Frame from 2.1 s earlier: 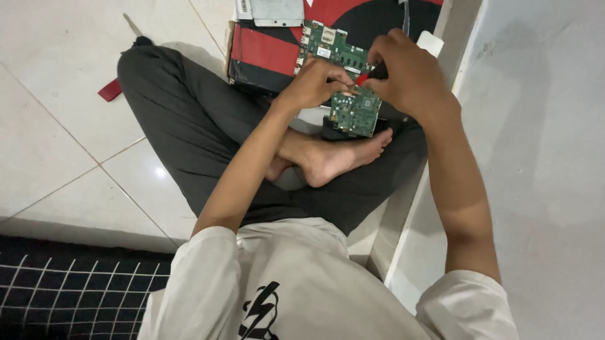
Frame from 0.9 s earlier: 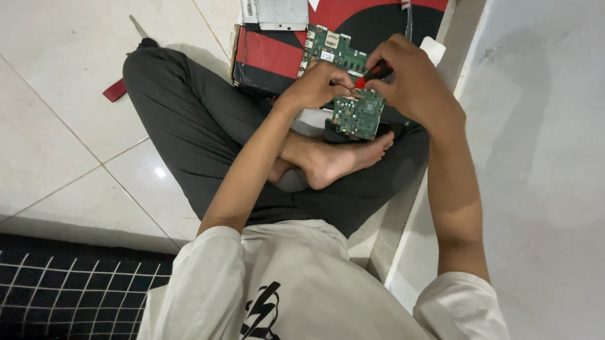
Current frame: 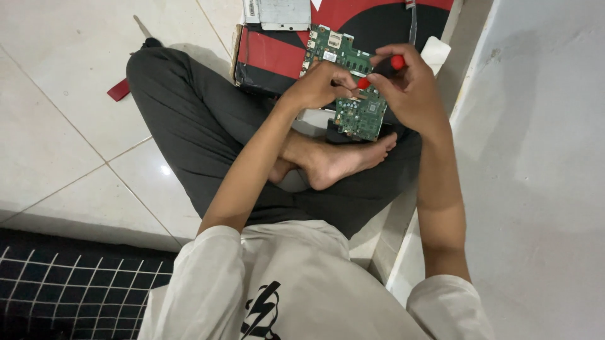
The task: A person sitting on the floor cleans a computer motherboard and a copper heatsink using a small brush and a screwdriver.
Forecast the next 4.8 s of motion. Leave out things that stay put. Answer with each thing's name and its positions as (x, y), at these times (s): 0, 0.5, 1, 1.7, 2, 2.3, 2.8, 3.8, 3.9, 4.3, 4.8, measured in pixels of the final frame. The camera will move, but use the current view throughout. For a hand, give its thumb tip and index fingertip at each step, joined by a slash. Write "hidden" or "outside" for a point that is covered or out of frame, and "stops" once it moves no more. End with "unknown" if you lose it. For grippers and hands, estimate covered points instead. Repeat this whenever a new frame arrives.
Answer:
red and black screwdriver: (371, 78) (363, 79) (373, 84) (399, 93) (387, 97) (383, 101) (380, 104) (377, 114) (376, 114) (378, 121) (379, 123)
left hand: (348, 95)/(354, 90) (347, 98)/(349, 92) (343, 102)/(347, 89) (331, 99)/(331, 95) (323, 98)/(321, 98) (320, 97)/(319, 94) (321, 100)/(319, 92) (306, 41)/(308, 22) (308, 43)/(309, 20) (311, 117)/(318, 102) (317, 113)/(315, 109)
right hand: (372, 82)/(379, 54) (361, 89)/(364, 64) (360, 97)/(359, 84) (384, 89)/(384, 94) (373, 94)/(377, 91) (370, 96)/(367, 95) (365, 97)/(362, 98) (359, 111)/(356, 112) (359, 111)/(356, 112) (361, 120)/(359, 118) (363, 122)/(361, 119)

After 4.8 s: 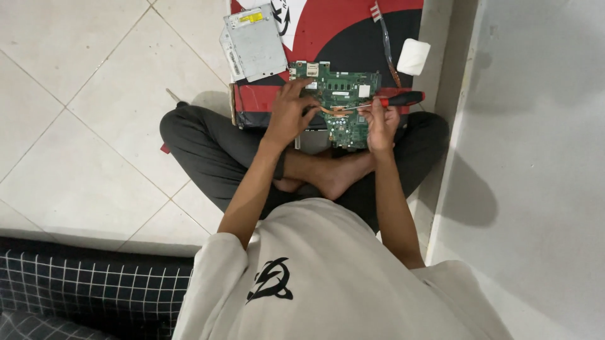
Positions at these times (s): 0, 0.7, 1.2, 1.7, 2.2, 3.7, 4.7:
red and black screwdriver: (389, 102) (410, 110) (385, 114) (382, 102) (378, 107) stops
copper heatsink with pipe and fins: (317, 107) (281, 103) (297, 151) (299, 164) (290, 172) (297, 118) (321, 139)
clear and orange toothbrush: (387, 42) (387, 42) (387, 42) (387, 42) (387, 42) (345, 125) (397, 121)
left hand: (321, 109)/(319, 106) (283, 97)/(285, 93) (298, 134)/(306, 124) (302, 148)/(317, 130) (299, 153)/(312, 137) (283, 110)/(293, 110) (314, 140)/(325, 143)
right hand: (377, 102)/(376, 99) (407, 109)/(396, 113) (376, 117)/(388, 124) (386, 111)/(399, 111) (385, 59)/(395, 58) (355, 138)/(334, 137) (422, 110)/(421, 114)

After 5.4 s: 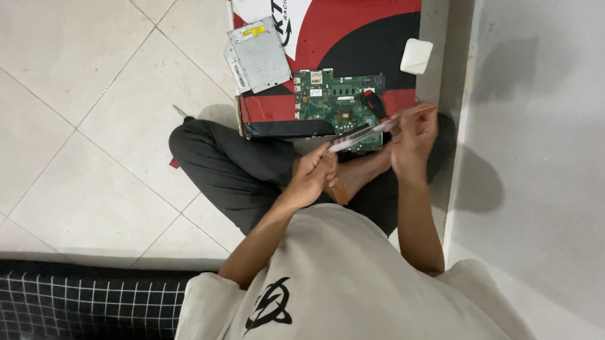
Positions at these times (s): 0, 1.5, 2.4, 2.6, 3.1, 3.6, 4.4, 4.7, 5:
clear and orange toothbrush: (382, 128) (439, 122) (399, 128) (379, 134) (381, 133) (403, 124) (396, 129) (391, 134) (380, 139)
left hand: (330, 157)/(345, 150) (316, 155)/(317, 167) (320, 158)/(332, 148) (320, 158)/(337, 140) (313, 157)/(330, 136) (320, 159)/(336, 139) (314, 163)/(327, 140) (331, 168)/(340, 146) (343, 176)/(343, 145)
right hand: (409, 109)/(413, 113) (473, 108)/(481, 114) (429, 107)/(440, 114) (404, 114)/(415, 120) (411, 112)/(419, 119) (439, 105)/(445, 110) (429, 111)/(436, 117) (424, 111)/(430, 118) (408, 115)/(415, 122)

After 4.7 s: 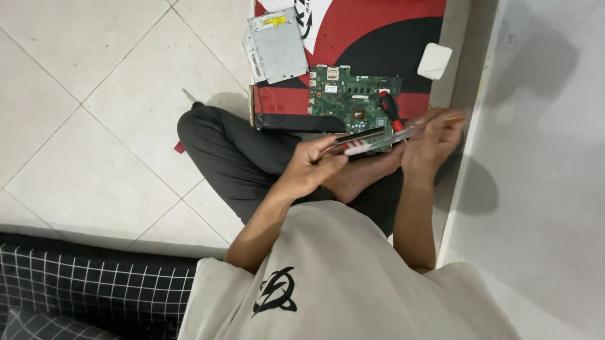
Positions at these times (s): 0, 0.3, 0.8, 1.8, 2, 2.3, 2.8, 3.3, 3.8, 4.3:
copper heatsink with pipe and fins: (333, 145) (335, 150) (332, 155) (335, 157) (332, 156) (331, 160) (336, 157) (331, 159) stops
clear and orange toothbrush: (404, 135) (392, 139) (419, 139) (396, 144) (406, 136) (392, 143) (407, 139) (399, 142) (391, 143) (391, 143)
left hand: (343, 163)/(354, 142) (354, 172)/(356, 141) (336, 159)/(340, 145) (336, 153)/(352, 153) (338, 156)/(353, 154) (337, 161)/(351, 152) (332, 158)/(348, 145) (331, 158)/(343, 151) (334, 155)/(341, 151) (339, 158)/(342, 152)
right hand: (438, 115)/(443, 122) (423, 118)/(429, 124) (460, 118)/(452, 124) (429, 118)/(431, 128) (440, 113)/(443, 123) (424, 116)/(428, 127) (444, 116)/(446, 132) (433, 118)/(440, 135) (423, 119)/(427, 135) (422, 118)/(426, 131)

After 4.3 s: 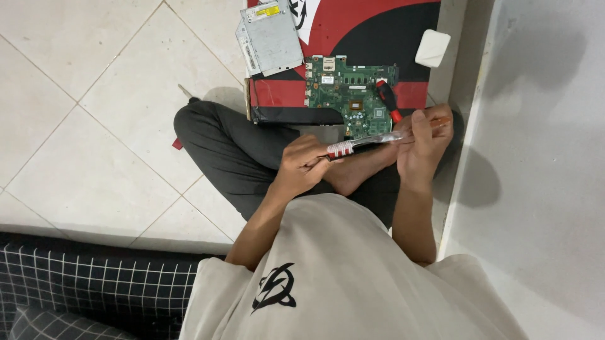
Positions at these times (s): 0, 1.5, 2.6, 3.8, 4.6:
copper heatsink with pipe and fins: (325, 159) (326, 134) (355, 116) (290, 100) (314, 86)
clear and orange toothbrush: (389, 137) (369, 161) (401, 148) (417, 153) (391, 117)
left hand: (336, 155)/(339, 149) (320, 133)/(328, 128) (340, 144)/(350, 139) (319, 141)/(328, 123) (321, 143)/(337, 122)
right hand: (421, 111)/(425, 124) (362, 135)/(356, 128) (415, 112)/(407, 115) (472, 119)/(430, 124) (443, 104)/(422, 110)

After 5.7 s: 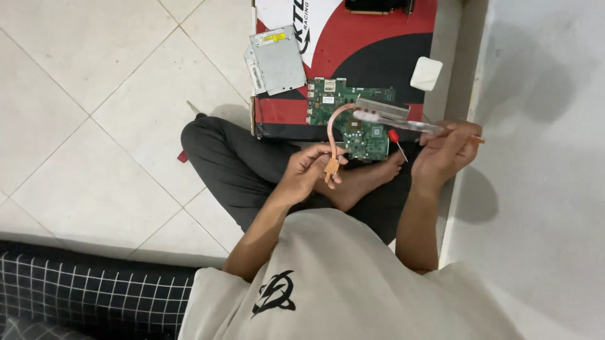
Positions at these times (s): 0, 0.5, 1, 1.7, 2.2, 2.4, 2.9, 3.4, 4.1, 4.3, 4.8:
copper heatsink with pipe and fins: (340, 110) (343, 125) (335, 127) (323, 134) (326, 143) (320, 145) (311, 148) (316, 153) (329, 166) (327, 165) (329, 157)
clear and orange toothbrush: (418, 127) (423, 126) (441, 128) (387, 153) (376, 141) (371, 147) (390, 148) (385, 134) (387, 148) (389, 150) (387, 141)
left hand: (327, 156)/(341, 147) (343, 173)/(351, 159) (329, 176)/(340, 161) (331, 173)/(334, 169) (324, 177)/(312, 176) (305, 151)/(307, 160) (303, 135)/(295, 160) (291, 134)/(300, 164) (337, 180)/(318, 189) (336, 179)/(312, 184) (350, 170)/(321, 176)
right hand: (474, 128)/(452, 129) (473, 122)/(458, 129) (494, 120)/(481, 128) (399, 126)/(384, 125) (360, 134)/(359, 130) (350, 142)/(360, 152) (415, 116)/(402, 140) (423, 123)/(407, 122) (416, 135)/(410, 126) (416, 129)/(410, 144) (416, 123)/(412, 130)

